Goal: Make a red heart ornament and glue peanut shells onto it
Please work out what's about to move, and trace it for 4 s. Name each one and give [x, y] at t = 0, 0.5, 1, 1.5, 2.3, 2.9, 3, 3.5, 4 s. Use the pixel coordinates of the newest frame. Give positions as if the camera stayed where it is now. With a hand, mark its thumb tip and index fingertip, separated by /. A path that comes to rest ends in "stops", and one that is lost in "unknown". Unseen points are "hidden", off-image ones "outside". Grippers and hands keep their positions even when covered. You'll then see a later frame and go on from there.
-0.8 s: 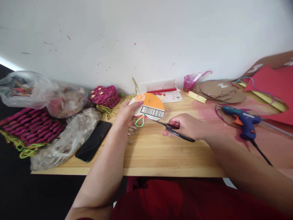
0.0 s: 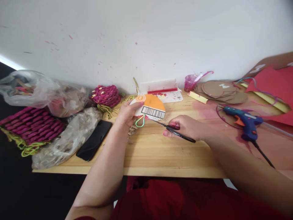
right hand: [163, 136]/[179, 132] [162, 136]/[180, 132] [162, 135]/[180, 133] [161, 132]/[174, 133] [162, 133]/[173, 134] [162, 131]/[171, 134] [161, 131]/[171, 133] [160, 130]/[172, 132] [160, 130]/[174, 132]

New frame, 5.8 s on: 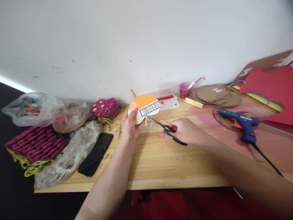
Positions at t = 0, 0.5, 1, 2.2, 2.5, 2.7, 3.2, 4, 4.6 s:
red heart ornament with cardboard back and yarn tassel: [145, 108] [153, 109] [151, 109] [163, 119] [161, 124] [162, 127] [143, 114] [170, 144] [170, 144]
black scissors: [167, 129] [179, 113] [185, 111] [192, 105] [186, 108] [183, 109] [179, 112] [184, 109] [186, 112]
small red paper scrap: hidden [163, 118] [171, 117] hidden hidden hidden [158, 124] [157, 123] [155, 125]
left hand: [138, 108]/[136, 107] [149, 112]/[148, 110] [149, 112]/[146, 110] [164, 132]/[162, 123] [144, 108]/[151, 111] [158, 119]/[155, 116] [139, 107]/[138, 109] [156, 127]/[158, 121] [155, 126]/[156, 125]
right hand: [161, 135]/[172, 137] [165, 118]/[168, 120] [170, 111]/[171, 119] [177, 108]/[175, 112] [171, 113]/[178, 119] [169, 113]/[176, 120] [167, 116]/[177, 121] [183, 113]/[189, 114] [187, 114]/[194, 114]

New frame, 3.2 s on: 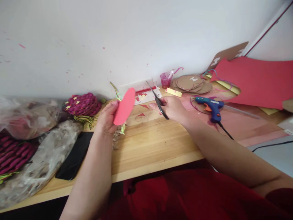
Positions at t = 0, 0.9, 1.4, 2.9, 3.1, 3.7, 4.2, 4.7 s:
red heart ornament with cardboard back and yarn tassel: [125, 107] [153, 133] stops
black scissors: [158, 101] [164, 99] [167, 101] [173, 102] stops
left hand: [118, 100]/[118, 102] [139, 118]/[140, 113] [138, 118]/[140, 117] [140, 118]/[143, 117] [138, 118]/[140, 118] [133, 113]/[139, 111] [133, 117]/[140, 110] [135, 116]/[140, 107]
right hand: [148, 106]/[158, 110] [164, 102]/[170, 103] [168, 104]/[175, 102] [149, 121]/[147, 119] [149, 120]/[152, 121] stops

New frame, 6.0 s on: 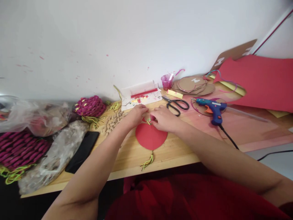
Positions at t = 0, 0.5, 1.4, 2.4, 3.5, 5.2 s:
red paper sliver: [145, 113] [145, 118] [144, 121] [143, 120] [140, 117] [34, 104]
left hand: [144, 114]/[150, 113] [139, 120]/[148, 119] [142, 120]/[145, 121] [141, 121]/[144, 121] [138, 119]/[140, 119] [37, 105]/[44, 103]

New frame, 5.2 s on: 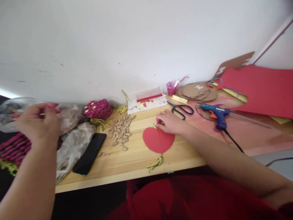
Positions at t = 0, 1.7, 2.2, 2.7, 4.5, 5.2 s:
blue hot glue gun: [218, 114] [220, 114] [214, 119] [206, 126] [168, 107] [166, 108]
left hand: [56, 106]/[61, 105] [158, 135]/[161, 132] [161, 139]/[161, 136] [161, 141]/[162, 138] unknown
right hand: [156, 125]/[159, 125] [212, 115]/[226, 121] unknown

